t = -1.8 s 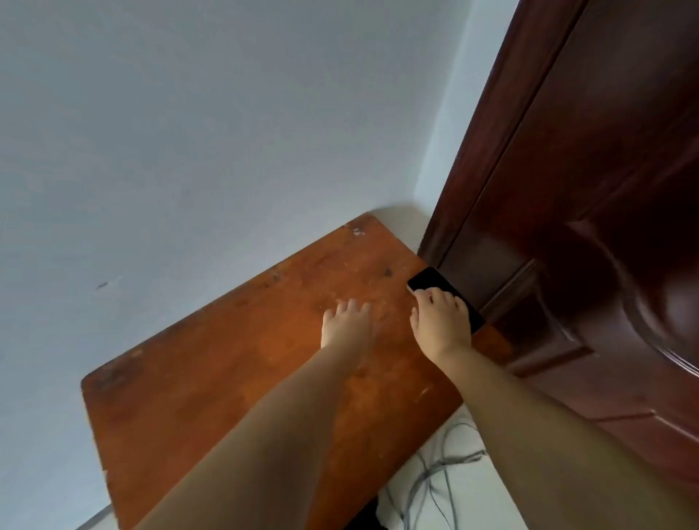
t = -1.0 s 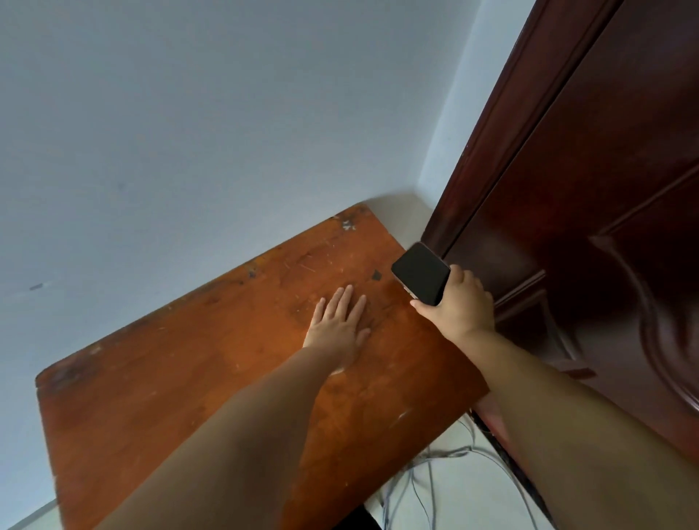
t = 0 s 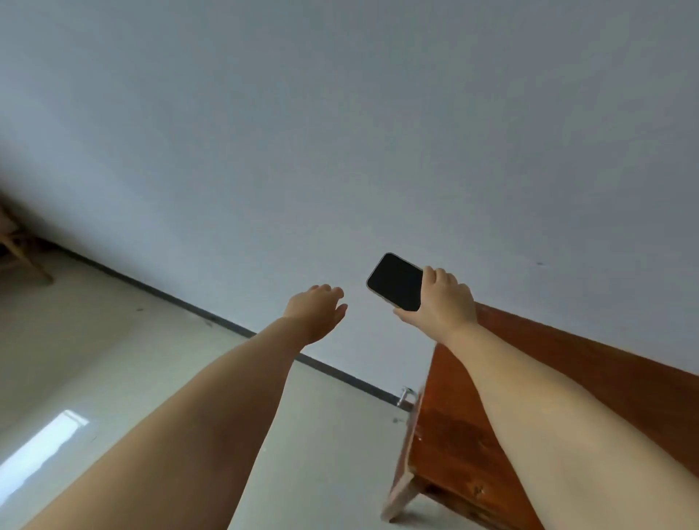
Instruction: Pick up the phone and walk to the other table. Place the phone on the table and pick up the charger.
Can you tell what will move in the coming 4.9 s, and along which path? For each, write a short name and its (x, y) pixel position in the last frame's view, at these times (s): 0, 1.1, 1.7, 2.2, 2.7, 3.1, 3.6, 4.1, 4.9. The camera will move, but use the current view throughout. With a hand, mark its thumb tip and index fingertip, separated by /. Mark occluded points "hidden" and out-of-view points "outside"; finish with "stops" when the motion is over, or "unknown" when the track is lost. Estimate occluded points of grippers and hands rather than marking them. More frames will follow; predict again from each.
black smartphone: (405, 286) outside outside outside outside outside outside outside outside
left hand: (343, 299)/(341, 290) outside outside outside outside outside outside outside outside
right hand: (394, 308)/(428, 280) outside outside outside outside outside outside outside outside

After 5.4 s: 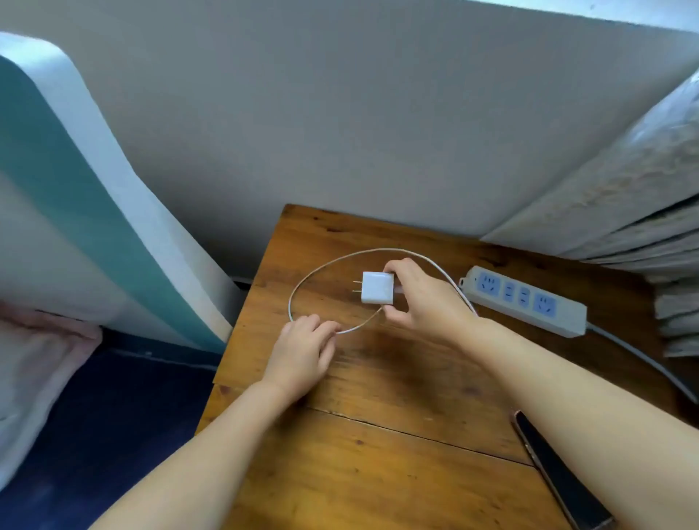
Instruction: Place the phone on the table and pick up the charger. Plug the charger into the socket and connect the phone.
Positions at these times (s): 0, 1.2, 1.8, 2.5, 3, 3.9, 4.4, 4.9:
black smartphone: (559, 472) (559, 472) (559, 472) (559, 472) (515, 461) (411, 393) (454, 484) (374, 349)
white charger plug: (377, 287) (536, 292) stops
white charging cable: (366, 251) (479, 249) (474, 263) (521, 373) (524, 354) (504, 397) (489, 347) (525, 413)
left hand: (332, 340)/(338, 334) (416, 384)/(422, 375) (439, 374)/(444, 364) (519, 508)/(520, 506) (525, 454)/(515, 449) (413, 396)/(417, 382) (457, 490)/(468, 466) (378, 354)/(377, 337)
right hand: (380, 310)/(380, 274) (533, 300)/(541, 285) (509, 298)/(502, 292) (628, 435)/(603, 445) (568, 446)/(565, 464) (484, 437)/(470, 461) (513, 367)/(487, 368) (458, 414)/(438, 416)

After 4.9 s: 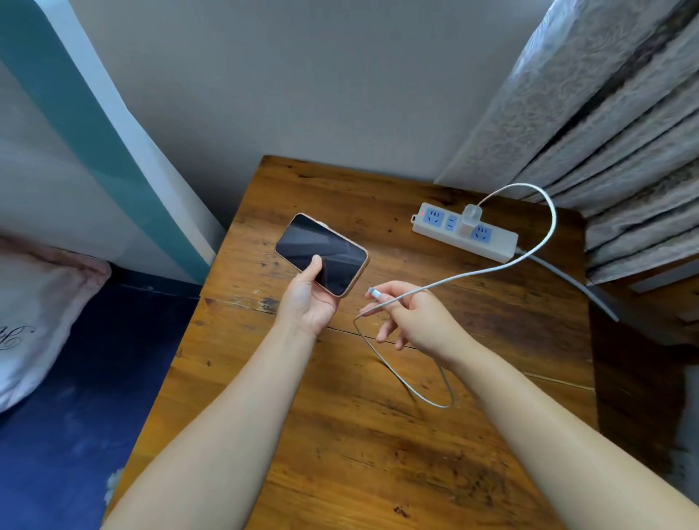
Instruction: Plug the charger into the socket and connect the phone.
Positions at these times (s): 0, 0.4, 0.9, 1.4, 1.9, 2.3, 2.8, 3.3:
black smartphone: (321, 255) (330, 254) (336, 246) (346, 229) (348, 236) (346, 246) (323, 248) (312, 262)
white charging cable: (426, 287) (422, 285) (428, 291) (421, 288) (427, 299) (432, 303) (424, 313) (412, 347)
left hand: (323, 257)/(327, 250) (330, 257)/(328, 246) (339, 250)/(337, 236) (340, 229)/(345, 212) (301, 211)/(337, 208) (297, 215)/(325, 215) (273, 213)/(301, 218) (275, 237)/(287, 235)
right hand: (376, 291)/(363, 296) (375, 287)/(362, 289) (375, 288)/(365, 288) (392, 264)/(373, 256) (393, 278)/(373, 264) (392, 281)/(373, 272) (370, 279)/(350, 274) (352, 275)/(338, 273)

